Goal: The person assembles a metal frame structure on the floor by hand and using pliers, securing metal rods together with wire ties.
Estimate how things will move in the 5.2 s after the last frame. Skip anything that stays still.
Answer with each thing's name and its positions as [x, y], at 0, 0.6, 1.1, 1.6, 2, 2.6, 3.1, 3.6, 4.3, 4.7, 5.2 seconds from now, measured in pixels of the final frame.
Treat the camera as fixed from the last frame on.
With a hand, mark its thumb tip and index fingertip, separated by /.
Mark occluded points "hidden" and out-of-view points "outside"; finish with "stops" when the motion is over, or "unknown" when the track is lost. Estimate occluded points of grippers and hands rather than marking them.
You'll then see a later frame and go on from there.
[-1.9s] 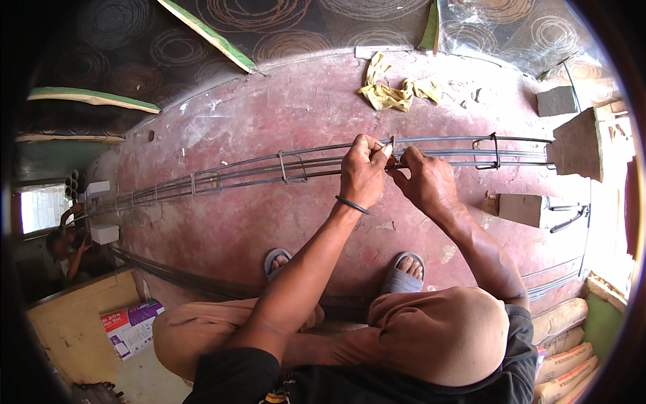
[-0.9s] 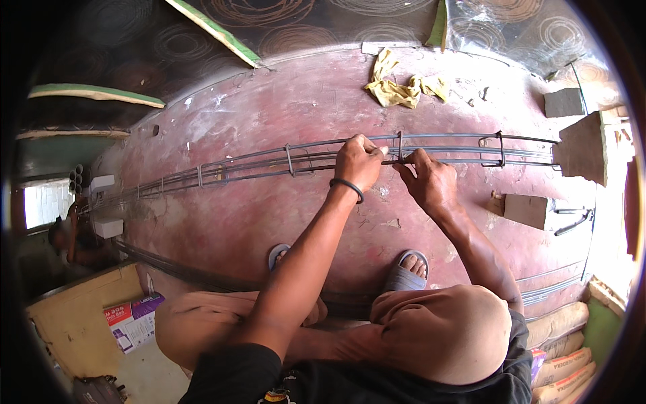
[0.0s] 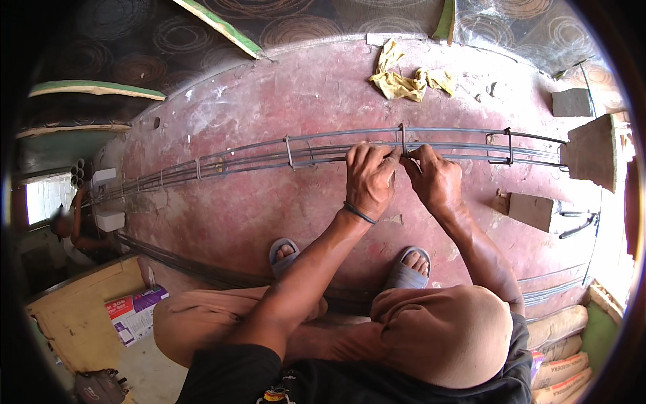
long-handled metal pincer pliers: [577, 222] [577, 222] [577, 222] [577, 222] [577, 222] [577, 222] hidden hidden hidden [580, 239] [508, 227]
coil of thin tie wire: [402, 154] [403, 156] [406, 161] [410, 162] [416, 209] hidden hidden hidden [415, 183] [414, 181] [418, 208]
long steel rebar frame: [341, 147] [339, 149] [337, 150] [341, 151] [349, 146] [356, 145] [366, 146] [358, 148] [372, 148] [355, 148] [355, 148]
left hand: [390, 167]/[398, 152] [394, 159]/[394, 141] [398, 160]/[396, 140] [397, 166]/[404, 154] [411, 158]/[411, 154] [409, 158]/[414, 157] [411, 155]/[417, 156] [402, 160]/[408, 161] [399, 147]/[390, 148] [423, 170]/[403, 191] [422, 190]/[426, 178]
right hand: [402, 164]/[415, 161] [402, 162]/[412, 160] [393, 181]/[411, 159] [413, 164]/[424, 164] [426, 155]/[423, 163] [414, 179]/[423, 180] [411, 171]/[412, 154] [425, 163]/[424, 170] [582, 210]/[593, 227] [578, 231]/[575, 235] [501, 264]/[504, 227]

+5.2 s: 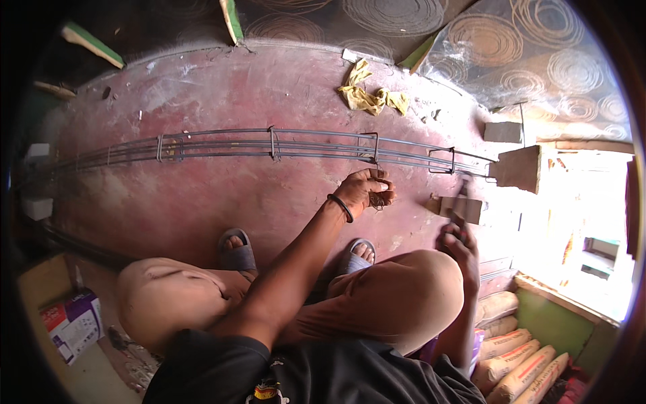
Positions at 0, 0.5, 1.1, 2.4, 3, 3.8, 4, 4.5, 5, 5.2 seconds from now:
long-handled metal pincer pliers: [458, 210] [407, 188] [412, 204] [409, 172] [410, 207] [436, 185] [429, 182] [426, 182] [422, 185] [421, 185]
coil of thin tie wire: [378, 200] [387, 207] [397, 170] [414, 135] hidden hidden hidden hidden [381, 198] [381, 197]
long steel rebar frame: [326, 145] [326, 145] [326, 145] [334, 151] [338, 156] [330, 151] [330, 151] [330, 151] [330, 153] [333, 155]
left hand: [384, 185]/[385, 176] [389, 187]/[390, 180] [390, 173]/[395, 176] [363, 144]/[362, 154] [365, 157]/[371, 167] [403, 178]/[412, 180] [406, 179]/[412, 182] [390, 187]/[397, 186] [366, 144]/[371, 157] [364, 148]/[367, 161]
right hand: [451, 239]/[449, 214] [428, 218]/[417, 188] [399, 212]/[396, 199] [425, 173]/[423, 171] [395, 213]/[390, 224] [446, 191]/[443, 189] [446, 184]/[439, 173] [434, 186]/[438, 182] [430, 187]/[433, 186] [431, 185]/[431, 184]

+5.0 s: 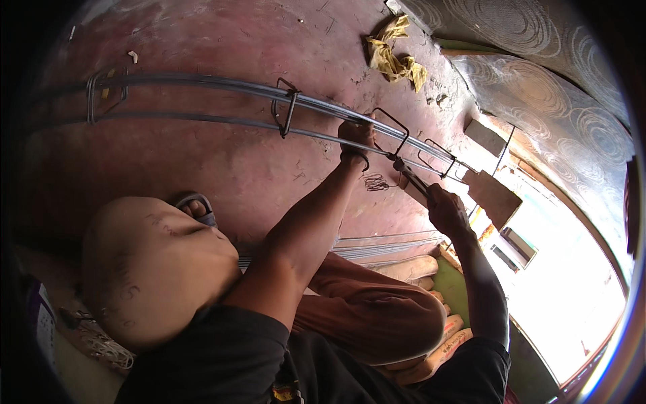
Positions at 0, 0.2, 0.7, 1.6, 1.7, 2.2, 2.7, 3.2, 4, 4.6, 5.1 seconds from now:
long-handled metal pincer pliers: [415, 180] [413, 178] [402, 207] [422, 190] [427, 188] [418, 177] [416, 175] [402, 200] [430, 200] [417, 207] [425, 191]
coil of thin tie wire: [376, 183] [374, 180] [369, 197] [422, 204] [411, 207] [422, 207] [420, 206] [429, 202] [451, 180] [404, 211] [421, 210]
long steel rebar frame: [341, 122] [340, 122] [340, 124] [355, 116] [355, 116] [345, 118] [341, 117] [339, 118] [348, 121] stops
left hand: [374, 114]/[370, 127] [368, 115]/[363, 127] [372, 116]/[368, 125] [421, 169]/[419, 168] [400, 166]/[400, 164] [372, 112]/[373, 123] [370, 112]/[366, 130] [372, 113]/[366, 122] [421, 162]/[425, 168] [428, 175]/[430, 182] [431, 167]/[434, 175]
right hand: [429, 196]/[431, 195] [429, 192]/[428, 190] [398, 219]/[391, 231] [425, 233]/[436, 191] [439, 222]/[446, 188] [434, 194]/[436, 188] [428, 192]/[427, 188] [398, 219]/[386, 222] [440, 222]/[454, 193] [419, 227]/[410, 234] [432, 219]/[433, 218]

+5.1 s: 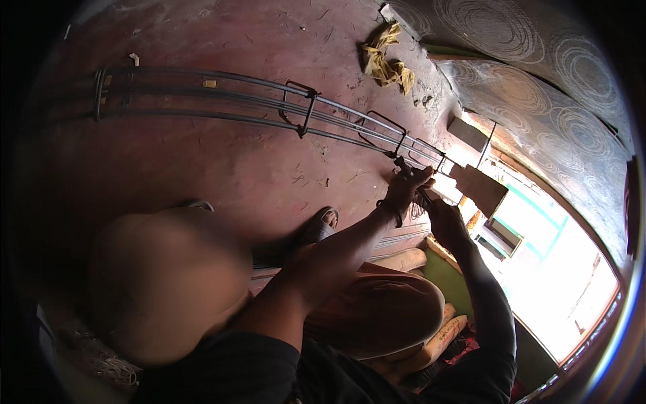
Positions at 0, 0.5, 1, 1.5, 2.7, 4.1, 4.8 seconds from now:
long-handled metal pincer pliers: [421, 188] [418, 200] [368, 196] [358, 192] [366, 208] [371, 199] [371, 199]
coil of thin tie wire: [418, 206] [434, 196] [366, 198] [355, 193] [378, 171] [434, 197] [468, 131]
left hand: [426, 166]/[429, 173] [418, 160]/[414, 171] [375, 178]/[362, 181] [361, 164]/[350, 165] [384, 158]/[378, 156] [444, 164]/[439, 180] [447, 91]/[464, 110]
right hand: [429, 213]/[429, 213] [430, 222]/[432, 200] [373, 223]/[358, 216] [378, 233]/[357, 210] [376, 240]/[370, 227] [451, 236]/[453, 207] [488, 153]/[484, 142]

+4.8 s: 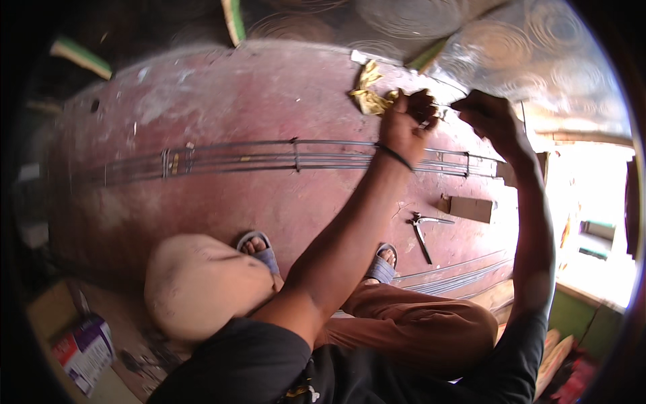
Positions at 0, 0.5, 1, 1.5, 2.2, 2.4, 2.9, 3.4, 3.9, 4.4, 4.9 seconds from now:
coil of thin tie wire: [436, 107] [410, 122] [399, 138] [397, 139] [403, 136] [392, 141] [399, 144] stops
long steel rebar frame: [343, 156] [343, 156] [316, 157] [326, 157] [343, 155] stops
left hand: [397, 87]/[422, 92] [378, 117]/[373, 117] [395, 160]/[405, 147] [400, 161]/[404, 155] [401, 128]/[393, 132] [388, 130]/[382, 134] [393, 141]/[390, 137] [387, 147]/[391, 140] [386, 145]/[382, 129] [377, 151]/[386, 138] [380, 152]/[388, 153]
right hand: [463, 112]/[458, 107] [418, 120]/[416, 123] [397, 128]/[395, 132] [396, 128]/[390, 130] [415, 145]/[410, 143] [406, 153]/[404, 152] [412, 150]/[407, 149] [412, 148]/[409, 149] [408, 139]/[406, 144] stops

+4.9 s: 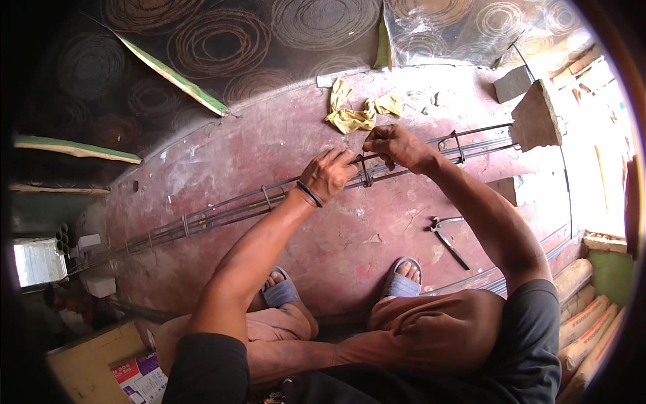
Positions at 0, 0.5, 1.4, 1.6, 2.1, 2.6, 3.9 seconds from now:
coil of thin tie wire: [361, 154] [359, 154] [362, 149] [365, 151] [365, 151] [360, 150] [367, 127]
left hand: [348, 170]/[355, 168] [351, 173]/[350, 170] [352, 145]/[346, 142] [363, 150]/[355, 153] [362, 162]/[361, 159] [368, 163]/[365, 163] [356, 151]/[351, 152]
right hand: [368, 146]/[370, 150] [364, 143]/[363, 145] [374, 148]/[377, 152] [372, 162]/[374, 157] [365, 148]/[371, 152] [359, 139]/[363, 138] [458, 245]/[463, 217]

